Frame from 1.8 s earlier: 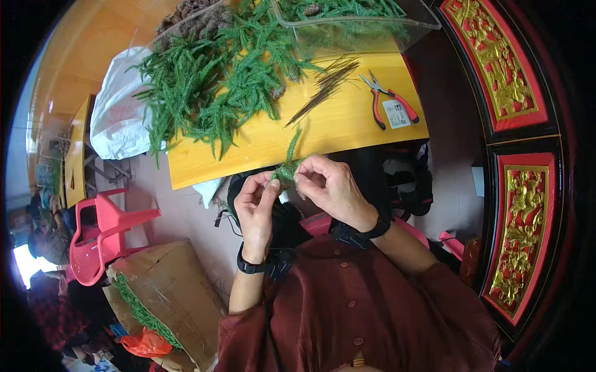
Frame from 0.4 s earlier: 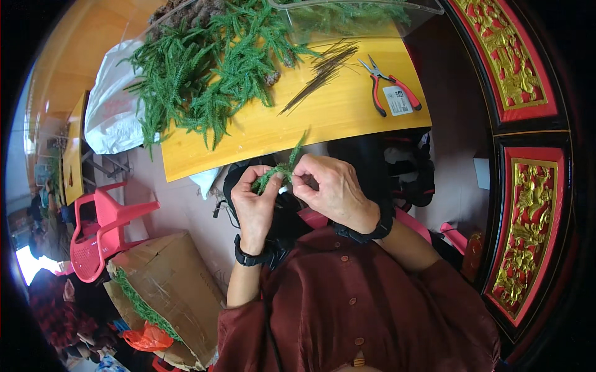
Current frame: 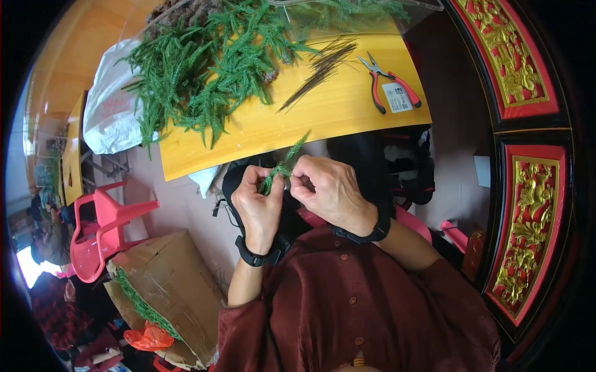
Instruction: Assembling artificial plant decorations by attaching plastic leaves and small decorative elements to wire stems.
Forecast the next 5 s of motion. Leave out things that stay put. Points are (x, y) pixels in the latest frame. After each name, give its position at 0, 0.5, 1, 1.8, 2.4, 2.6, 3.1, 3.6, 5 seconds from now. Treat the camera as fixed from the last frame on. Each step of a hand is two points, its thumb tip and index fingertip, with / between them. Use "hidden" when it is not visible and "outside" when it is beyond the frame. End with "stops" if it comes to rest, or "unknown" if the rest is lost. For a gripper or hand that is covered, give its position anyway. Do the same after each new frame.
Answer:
green sprig with pine cone: (283, 169) (285, 166) (274, 174) (297, 181) (320, 205) (328, 199) (325, 201) (317, 195) (304, 195)
left hand: (278, 175)/(268, 176) (272, 174)/(277, 165) (265, 179)/(270, 169) (293, 181)/(293, 175) (309, 192)/(313, 191) (319, 184)/(321, 184) (312, 186)/(315, 184) (306, 189)/(310, 183) (288, 195)/(292, 194)
right hand: (297, 180)/(305, 177) (293, 176)/(297, 169) (279, 189)/(281, 176) (300, 167)/(296, 160) (320, 185)/(313, 179) (327, 182)/(323, 177) (323, 182)/(320, 177) (317, 181)/(315, 176) (382, 106)/(402, 83)

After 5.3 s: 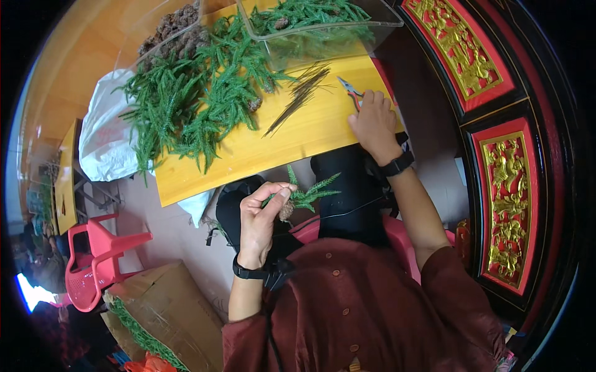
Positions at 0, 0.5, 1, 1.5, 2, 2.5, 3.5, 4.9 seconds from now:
green sprig with pine cone: (299, 198) (290, 221) (294, 232) (300, 245) (289, 209) (301, 226) (300, 213) (310, 230)
red-handled pliers: (357, 97) (314, 190) (310, 194) (305, 199) (309, 191) (309, 187) (312, 184) (313, 192)
left hand: (288, 191)/(293, 191) (275, 207)/(283, 207) (280, 215)/(286, 221) (283, 223)/(287, 231) (283, 200)/(287, 204) (281, 206)/(284, 205) (286, 201)/(288, 196) (292, 208)/(297, 212)
right hand: (355, 118)/(369, 100) (320, 197)/(305, 186) (317, 204)/(296, 185) (317, 200)/(285, 185) (322, 203)/(317, 192) (318, 192)/(304, 178) (322, 191)/(309, 176) (321, 195)/(312, 184)

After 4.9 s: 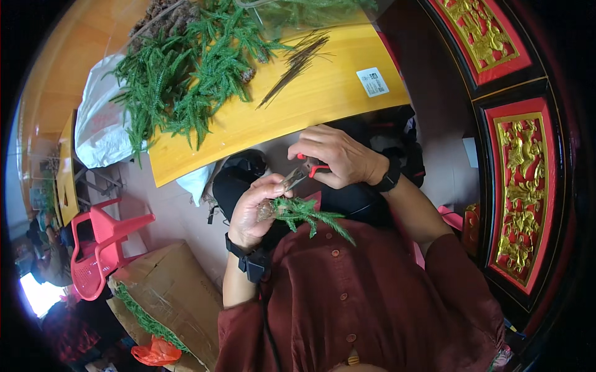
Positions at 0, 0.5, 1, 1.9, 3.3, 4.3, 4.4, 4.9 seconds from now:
green sprig with pine cone: (297, 212) (301, 192) (284, 168) (284, 165) (276, 176) (269, 192) (273, 189) (275, 186)
red-handled pliers: (306, 167) (317, 160) (312, 156) (305, 157) (294, 156) (294, 174) stops
left hand: (276, 187)/(282, 191) (280, 180)/(289, 179) (272, 165)/(274, 158) (275, 164)/(275, 157) (260, 168)/(264, 158) (252, 191)/(253, 174) (256, 188)/(257, 173) (256, 179)/(261, 169)
right hand: (311, 171)/(298, 158) (323, 169)/(317, 158) (319, 166)/(322, 156) (315, 169)/(320, 161) (304, 162)/(309, 156) (310, 198)/(294, 189) (311, 196)/(296, 187) (310, 189)/(302, 184)

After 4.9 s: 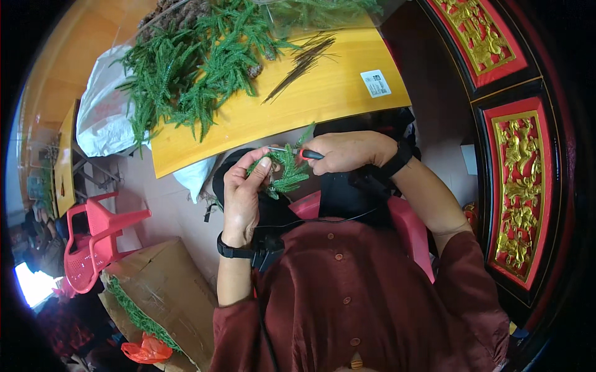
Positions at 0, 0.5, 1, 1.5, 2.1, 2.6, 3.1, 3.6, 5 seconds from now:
green sprig with pine cone: (284, 167) (281, 164) (285, 157) (228, 100) hidden hidden hidden hidden hidden
red-handled pliers: (304, 153) (299, 151) (303, 153) (312, 106) outside (377, 67) (363, 60) (370, 67) (370, 67)
left hand: (266, 159)/(271, 150) (266, 154)/(269, 145) (266, 155)/(270, 144) (227, 162)/(197, 128) (211, 163)/(195, 136) (253, 122)/(241, 103) (300, 57)/(294, 60) (321, 49)/(316, 54) (311, 41)/(305, 43)
right hand: (318, 173)/(309, 168) (314, 160)/(315, 153) (314, 152)/(318, 141) (299, 105)/(296, 90) outside (371, 53)/(388, 47) (384, 42)/(401, 35) (376, 61)/(377, 57) (368, 58)/(366, 60)

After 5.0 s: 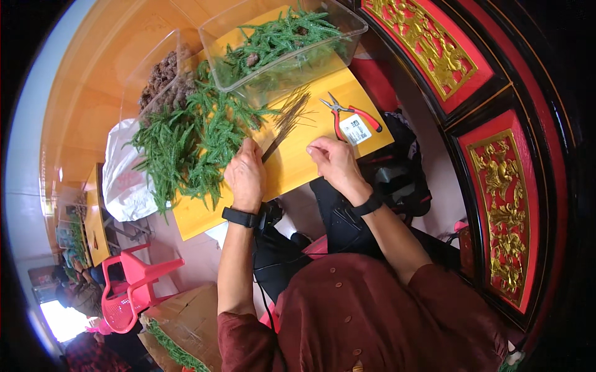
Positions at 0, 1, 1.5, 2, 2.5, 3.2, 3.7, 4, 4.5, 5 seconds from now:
small brown pine cone: hidden (237, 140) (254, 212) (259, 221) (261, 228) (253, 234) (262, 229) (261, 229) (268, 229) (273, 236)
thin brown wire: (303, 142) (305, 145) (248, 226) (246, 237) (250, 236) (253, 235) (259, 229) (260, 229) (264, 226) (268, 229)
left hand: (257, 150)/(254, 152) (245, 152)/(240, 135) (232, 232)/(231, 222) (235, 242)/(234, 230) (236, 237)/(241, 233) (233, 239)/(239, 238) (245, 236)/(248, 229) (247, 236)/(249, 231) (251, 234)/(256, 230) (257, 232)/(261, 232)
right hand: (308, 148)/(309, 148) (313, 154)/(307, 155) (256, 227)/(254, 224) (252, 236)/(250, 233) (256, 234)/(256, 233) (260, 231)/(258, 230) (267, 226)/(264, 226) (270, 227)/(265, 227) (269, 224)/(270, 221) (272, 224)/(273, 221)

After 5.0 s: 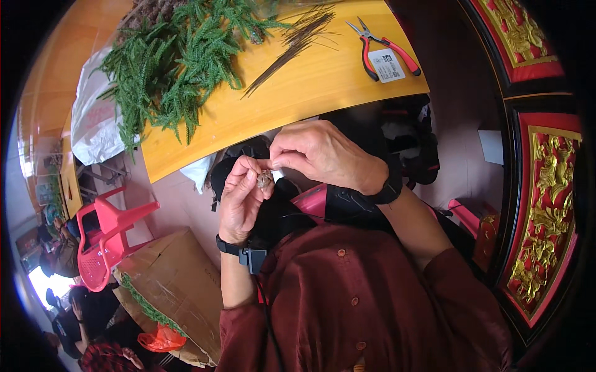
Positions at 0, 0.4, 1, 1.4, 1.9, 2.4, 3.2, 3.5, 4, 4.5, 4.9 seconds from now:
small brown pine cone: (264, 179) (258, 178) (241, 194) (229, 202) (232, 193) (240, 185) (242, 183) (244, 182) (247, 182) (251, 178) (244, 175)
thin brown wire: (269, 167) (261, 168) (233, 178) (221, 185) (232, 180) (240, 175) (242, 172) (244, 171) (245, 174) (248, 171) (251, 167)
left hand: (250, 171)/(256, 173) (247, 172)/(251, 172) (238, 190)/(234, 170) (222, 197)/(237, 192) (228, 185)/(234, 191) (236, 179)/(243, 183) (235, 176)/(241, 183) (238, 176)/(244, 179) (242, 178)/(250, 178) (241, 172)/(251, 178) (252, 172)/(248, 167)
right hand: (279, 160)/(281, 155) (269, 161)/(271, 155) (237, 179)/(234, 181) (224, 182)/(225, 184) (238, 174)/(240, 175) (243, 167)/(245, 168) (246, 164)/(248, 164) (252, 166)/(248, 164) (261, 169)/(249, 166) (261, 166)/(254, 163) (259, 161)/(258, 158)

